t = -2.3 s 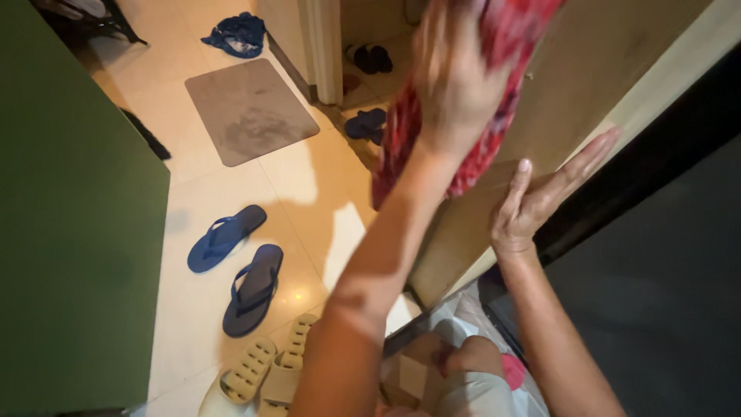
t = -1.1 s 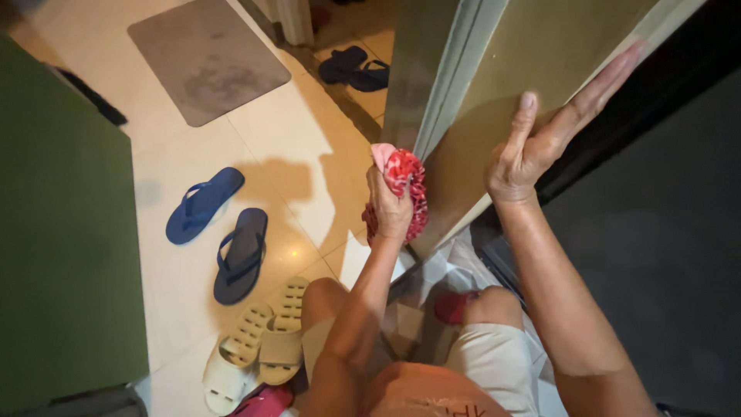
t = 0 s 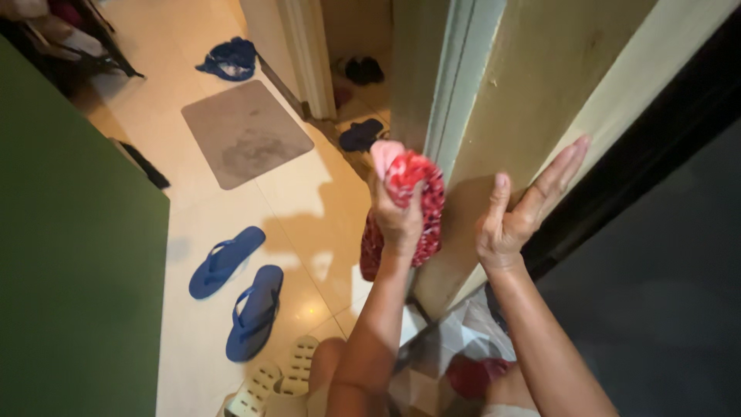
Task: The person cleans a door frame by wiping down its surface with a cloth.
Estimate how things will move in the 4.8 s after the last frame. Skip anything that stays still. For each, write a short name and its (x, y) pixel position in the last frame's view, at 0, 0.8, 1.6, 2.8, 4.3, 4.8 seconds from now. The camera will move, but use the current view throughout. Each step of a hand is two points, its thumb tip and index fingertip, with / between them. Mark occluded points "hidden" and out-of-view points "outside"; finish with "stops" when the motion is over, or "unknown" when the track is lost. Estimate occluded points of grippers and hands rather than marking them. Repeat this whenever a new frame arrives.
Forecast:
red and pink patterned cloth: (415, 203) (413, 107) (398, 270) (424, 216) (482, 200) (545, 90)
left hand: (422, 175)/(393, 155) outside (378, 228)/(361, 220) (435, 202)/(408, 182) (500, 193)/(487, 150) (570, 34)/outside
right hand: (504, 172)/(573, 148) (499, 173)/(568, 153) (499, 165)/(564, 150) (519, 160)/(589, 133) (529, 180)/(587, 136) (541, 182)/(576, 133)

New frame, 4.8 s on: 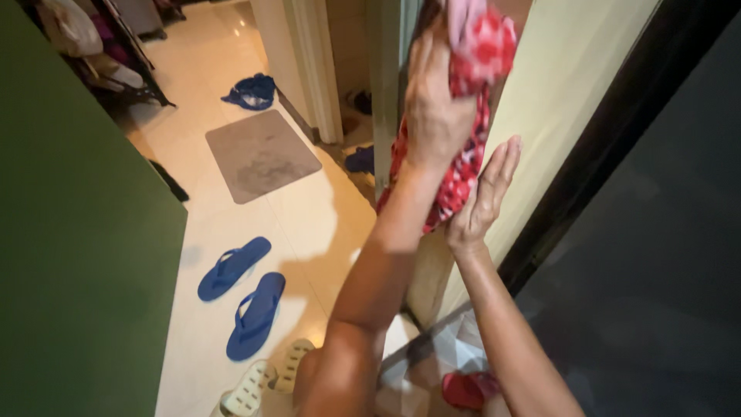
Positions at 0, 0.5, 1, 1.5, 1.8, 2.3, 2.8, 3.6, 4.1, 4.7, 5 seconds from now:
red and pink patterned cloth: (469, 110) (471, 117) (463, 121) (433, 214) (440, 186) (437, 216) (463, 197) (477, 200) (501, 162) (497, 202) (499, 179)
left hand: (485, 70)/(456, 11) (484, 74)/(460, 38) (471, 86)/(443, 49) (443, 205)/(427, 179) (458, 177)/(434, 144) (441, 206)/(418, 182) (498, 190)/(499, 172) (548, 138)/(555, 114) (632, 84)/(619, 81) (546, 208)/(579, 178) (561, 178)/(583, 146)
right hand: (475, 184)/(503, 145) (460, 208)/(501, 153) (471, 189)/(501, 151) (470, 189)/(500, 156) (469, 198)/(496, 169) (485, 227)/(499, 197) (492, 234)/(494, 209) (518, 243)/(535, 209) (521, 245)/(538, 213) (520, 241)/(534, 214) (508, 242)/(520, 220)

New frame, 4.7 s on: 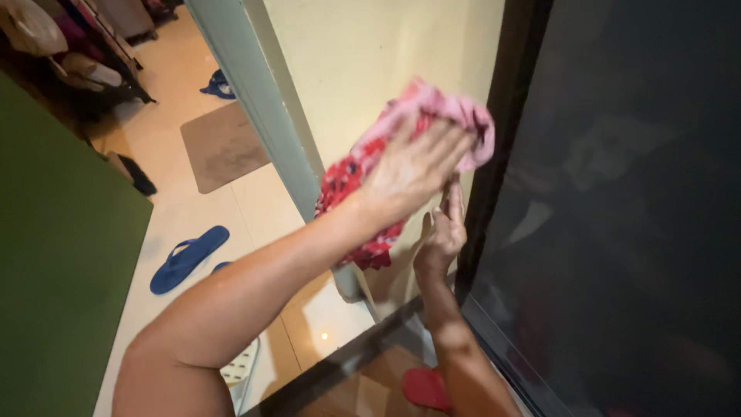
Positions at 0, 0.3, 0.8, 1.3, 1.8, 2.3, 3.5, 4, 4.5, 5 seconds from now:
red and pink patterned cloth: (388, 162) (394, 138) (410, 242) (420, 207) (413, 260) (389, 261) (391, 301) (369, 333) (354, 263) (356, 254)
left hand: (443, 165)/(468, 126) (460, 131)/(472, 91) (450, 252)/(459, 229) (461, 202)/(473, 173) (442, 269)/(450, 245) (415, 267)/(426, 244) (431, 301)/(434, 283) (404, 333)/(410, 326) (350, 264)/(337, 241) (345, 234)/(329, 212)
right hand: (435, 208)/(453, 178) (441, 214)/(456, 190) (432, 246)/(438, 228) (424, 291)/(426, 280) (414, 270)/(419, 255) (422, 278)/(414, 279) (433, 306)/(417, 302) (420, 300)/(412, 299) (418, 287)/(415, 294) (415, 270)/(397, 261)

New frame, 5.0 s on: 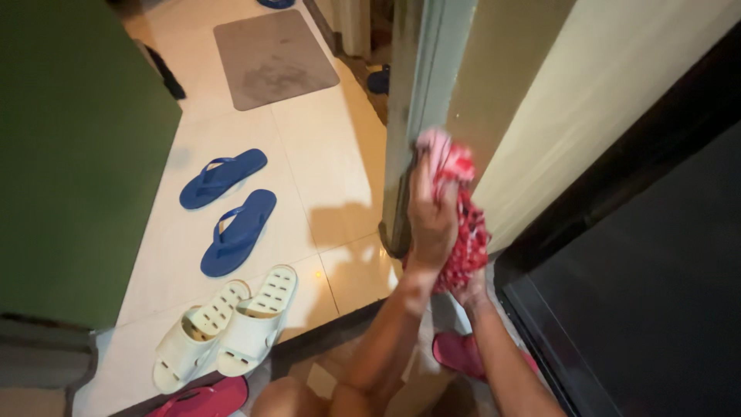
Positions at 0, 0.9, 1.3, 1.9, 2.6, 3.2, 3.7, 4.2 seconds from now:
red and pink patterned cloth: (454, 208) (438, 217) (423, 257) (422, 282) (438, 262) (422, 292) (445, 222) (454, 201)
left hand: (446, 181)/(428, 150) (431, 197)/(420, 174) (423, 231)/(406, 207) (413, 247)/(400, 234) (433, 239)/(409, 217) (412, 259)/(396, 250) (444, 187)/(440, 169) (457, 163)/(430, 129)
right hand: (478, 236)/(454, 222) (469, 245)/(450, 233) (468, 249)/(448, 245) (466, 244)/(448, 241) (429, 267)/(425, 251) (462, 257)/(446, 254) (456, 258)/(440, 251) (459, 256)/(445, 257)

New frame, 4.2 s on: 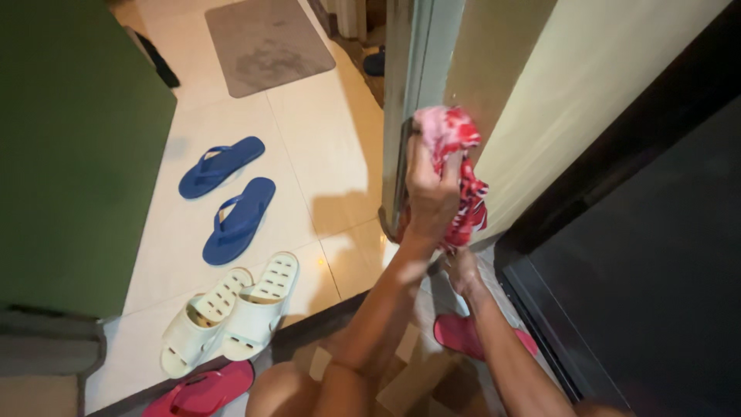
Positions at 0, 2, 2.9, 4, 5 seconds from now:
red and pink patterned cloth: (457, 174) (407, 76) (395, 232) (345, 217) (408, 218)
left hand: (461, 135)/(433, 100) outside (375, 187)/(375, 188) (329, 187)/(319, 187) (408, 191)/(412, 185)
right hand: (460, 234)/(446, 234) (449, 136)/(514, 108) (457, 142)/(512, 117) (452, 150)/(516, 116) (463, 153)/(510, 115)

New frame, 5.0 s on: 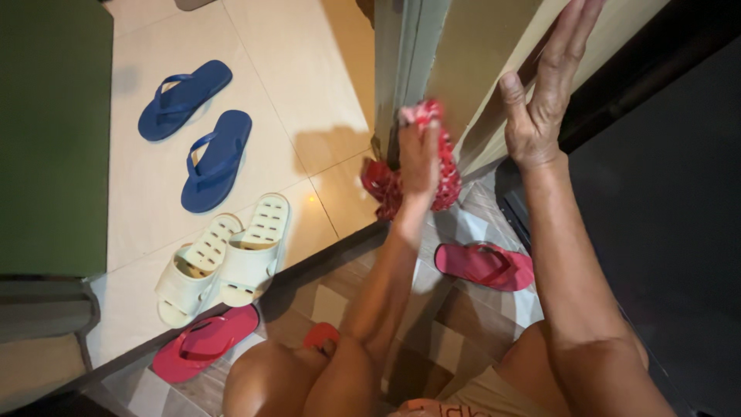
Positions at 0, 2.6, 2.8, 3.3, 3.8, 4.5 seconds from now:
red and pink patterned cloth: (426, 160) outside outside outside outside (514, 85)
left hand: (426, 129)/(429, 122) outside outside outside outside (601, 82)/(637, 36)
right hand: (503, 78)/(570, 21) (529, 72)/(573, 5) (531, 66)/outside (631, 37)/outside (652, 35)/outside (660, 40)/(641, 20)

